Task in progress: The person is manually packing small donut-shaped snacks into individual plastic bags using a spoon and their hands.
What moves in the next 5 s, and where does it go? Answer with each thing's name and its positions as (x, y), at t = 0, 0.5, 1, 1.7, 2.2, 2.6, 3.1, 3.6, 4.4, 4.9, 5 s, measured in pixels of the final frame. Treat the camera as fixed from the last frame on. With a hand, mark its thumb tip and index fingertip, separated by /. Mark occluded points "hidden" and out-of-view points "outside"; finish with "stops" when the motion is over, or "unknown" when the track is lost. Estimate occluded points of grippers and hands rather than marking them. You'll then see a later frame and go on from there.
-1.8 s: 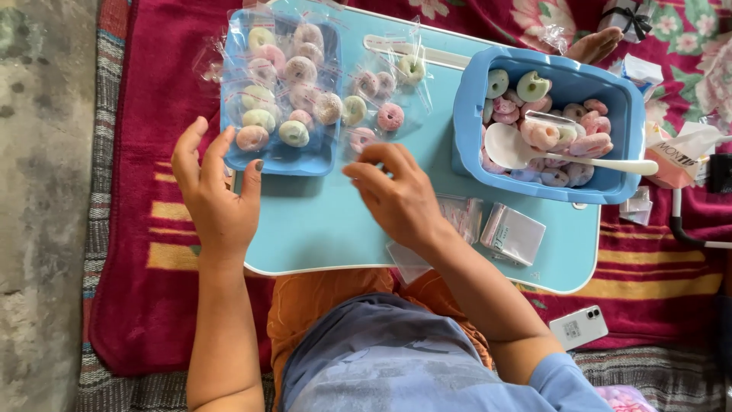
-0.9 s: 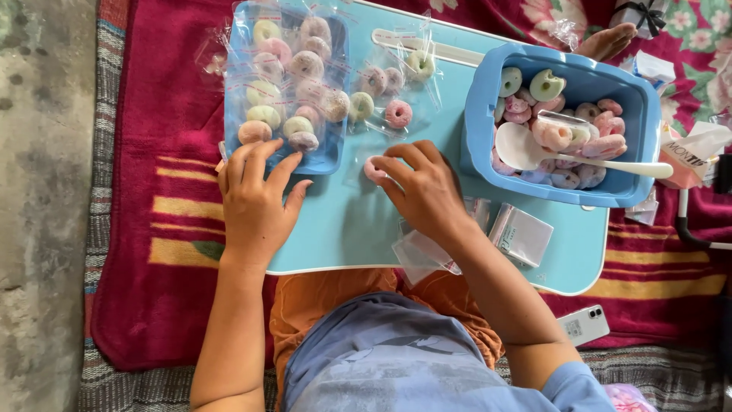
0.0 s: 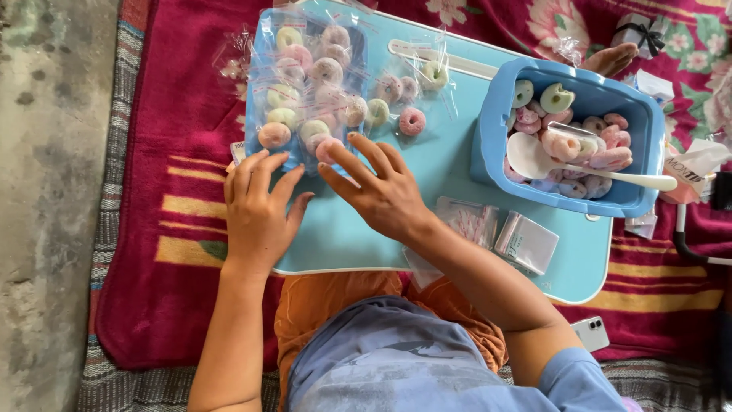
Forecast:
bagged pink donut: (329, 150) (332, 138) (349, 134) stops
bagged pale green donut: (376, 112) (376, 112) (376, 112) (372, 114) (381, 213) (379, 218) (285, 141) (276, 126) (286, 128) stops
bagged mauve donut: (389, 89) (389, 89) (389, 89) (383, 86) (386, 174) (386, 174) (389, 183) (382, 176) (328, 142) (341, 143) (341, 143)
bagged purple donut: (407, 89) (407, 89) (407, 89) (409, 129) (410, 158) (412, 154) (412, 154) (412, 154) (412, 154) (392, 155) (389, 155)
left hand: (310, 190)/(298, 168) (311, 179)/(294, 168) (313, 168)/(294, 164) (317, 171)/(304, 165) (366, 204)/(352, 191) (372, 228)/(369, 183) (284, 151)/(236, 108) (310, 169)/(294, 149) (268, 116)/(258, 92) (285, 108)/(286, 85) (284, 107)/(282, 99)
right hand: (341, 169)/(325, 170) (343, 137)/(320, 143) (361, 146)/(338, 134) (372, 131)/(381, 89) (399, 211)/(395, 168) (418, 177)/(415, 144) (381, 202)/(372, 188) (381, 181)/(352, 178) (331, 194)/(318, 167) (393, 135)/(391, 119) (398, 137)/(398, 122)

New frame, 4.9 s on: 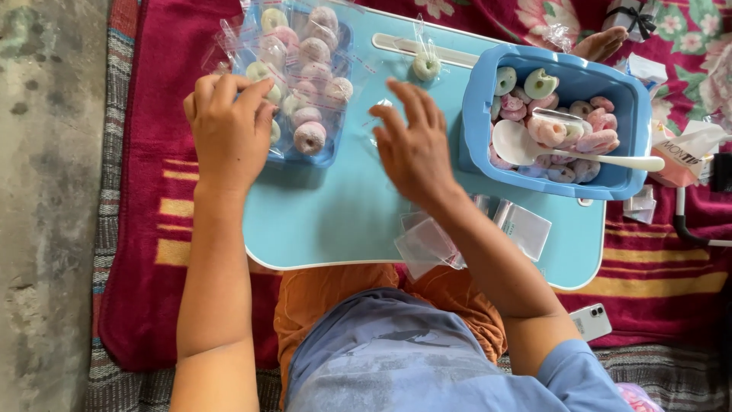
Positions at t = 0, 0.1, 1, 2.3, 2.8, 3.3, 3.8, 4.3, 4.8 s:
bagged deep pink donut: hidden hidden hidden hidden (312, 146) (309, 138) (310, 135) (317, 132) (316, 138)
bagged purple donut: (378, 148) (374, 148) (319, 151) (314, 131) (279, 133) (277, 133) hidden hidden hidden
left hand: (271, 106)/(271, 83) (270, 105)/(267, 97) (202, 128)/(227, 100) (314, 160)/(308, 136) (283, 151)/(284, 144) (294, 154)/(288, 138) (284, 156)/(291, 133) (285, 171)/(297, 124) (296, 172)/(288, 137)
right hand: (380, 128)/(376, 113) (385, 130)/(383, 115) (327, 124)/(331, 92) (389, 173)/(389, 175) (315, 142)/(312, 159) (314, 133)/(308, 148) (315, 132)/(304, 146) (319, 127)/(313, 141) (379, 101)/(399, 87)

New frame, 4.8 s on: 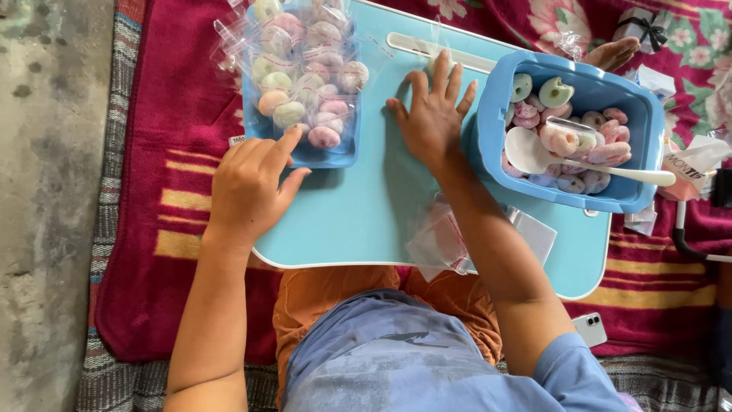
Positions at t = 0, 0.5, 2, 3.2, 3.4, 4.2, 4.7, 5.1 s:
blue tub of donut snacks: (571, 132) (571, 132) (571, 132) (509, 124) stops
bagged pale green donut: (436, 72) (410, 138) (309, 144) stops
small clear zip bag: (572, 129) (572, 129) (572, 129) (572, 129) (572, 129) (533, 245) (503, 245) (500, 257)
left hand: (304, 168)/(299, 132) (346, 168)/(334, 109) (303, 124)/(253, 84) (473, 258)/(470, 248) (460, 261)/(462, 250) (440, 256)/(429, 203) (445, 241)/(443, 244) (450, 254)/(442, 250)
right hand: (390, 100)/(410, 87) (387, 160)/(380, 119) (437, 202)/(462, 165) (552, 183)/(550, 182) (577, 159)/(603, 144) (494, 242)/(485, 238) (470, 253)/(464, 245) (477, 257)/(477, 263)

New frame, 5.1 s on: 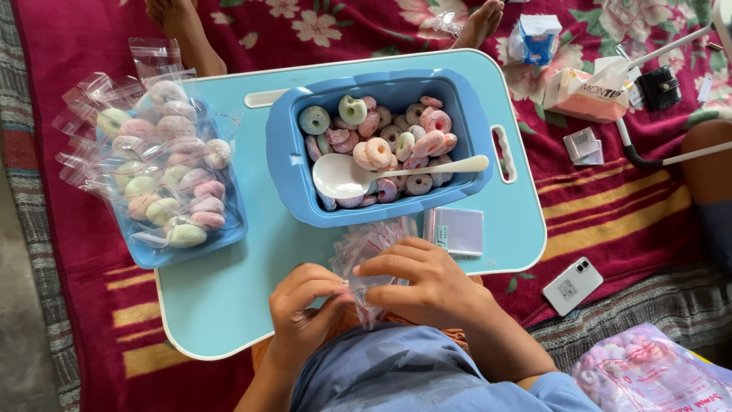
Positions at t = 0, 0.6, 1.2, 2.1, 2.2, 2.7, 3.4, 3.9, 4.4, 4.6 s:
small clear zip bag: (363, 298) (372, 299) (375, 313) (363, 306) (356, 298) (361, 299) (363, 294) (362, 296) stops
whitish green donut snack: (404, 145) (404, 145) (404, 145) (404, 145) (404, 145) (399, 155) (394, 166) (349, 280) hidden hidden
left hand: (353, 294)/(346, 291) (371, 290)/(370, 265) (374, 305)/(362, 312) (362, 314)/(353, 319) (355, 306)/(347, 312) (372, 307)/(350, 309) (359, 290)/(358, 291) (355, 285)/(349, 280) (353, 299)/(355, 299) (359, 309)/(365, 309)
right hand: (370, 291)/(375, 295) (380, 278)/(386, 291) (373, 314)/(383, 308) (377, 314)/(361, 299) (388, 246)/(373, 231) (394, 153)/(400, 155) (403, 165)/(397, 150) (367, 271)/(354, 274) (360, 327)/(354, 284) (366, 313)/(367, 305)

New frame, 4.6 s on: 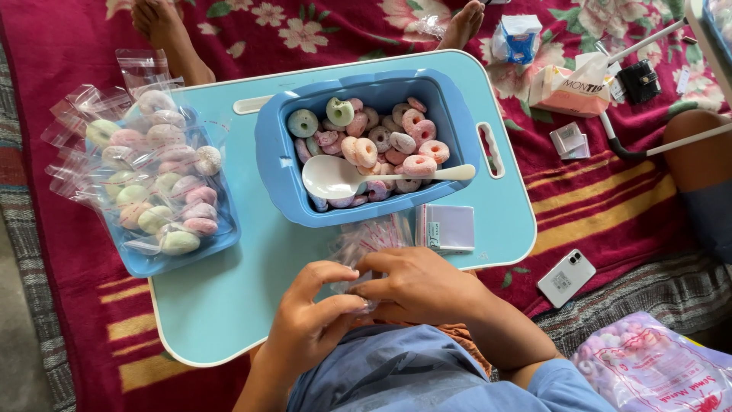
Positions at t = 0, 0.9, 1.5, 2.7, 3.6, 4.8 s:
small clear zip bag: (359, 293) (336, 281) (355, 281) (357, 283) (234, 284) (129, 248)
whitish green donut snack: hidden (339, 280) (358, 282) (358, 279) (250, 272) (142, 246)
left hand: (356, 304)/(362, 303) (346, 290)/(341, 258) (361, 295)/(357, 255) (363, 289)/(361, 263) (262, 276)/(252, 265) (140, 257)/(99, 234)
right hand: (363, 309)/(364, 301) (398, 175)/(405, 162) (399, 146)/(394, 142) (366, 280)/(354, 267) (426, 172)/(439, 139) (438, 181)/(449, 152)

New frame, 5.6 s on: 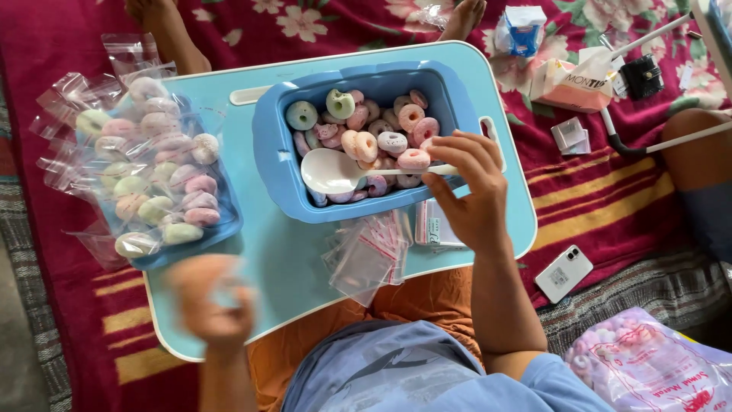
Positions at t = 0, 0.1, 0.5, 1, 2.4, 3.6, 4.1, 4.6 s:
small clear zip bag: hidden hidden (356, 256) (354, 279) (353, 280) (350, 280) (352, 271) (351, 268)
left hand: (228, 280)/(230, 268) (355, 294)/(362, 276) (366, 279)/(374, 254) (324, 289)/(345, 278) (358, 301)/(356, 266) (343, 285)/(345, 269) (338, 278)/(347, 273) (346, 279)/(354, 268)
right hand: (423, 172)/(429, 153) (400, 168)/(404, 160) (383, 172)/(386, 158) (370, 268)/(359, 262) (362, 272)/(358, 267) (358, 276)/(358, 278) (398, 166)/(401, 169) (394, 129)/(388, 126)

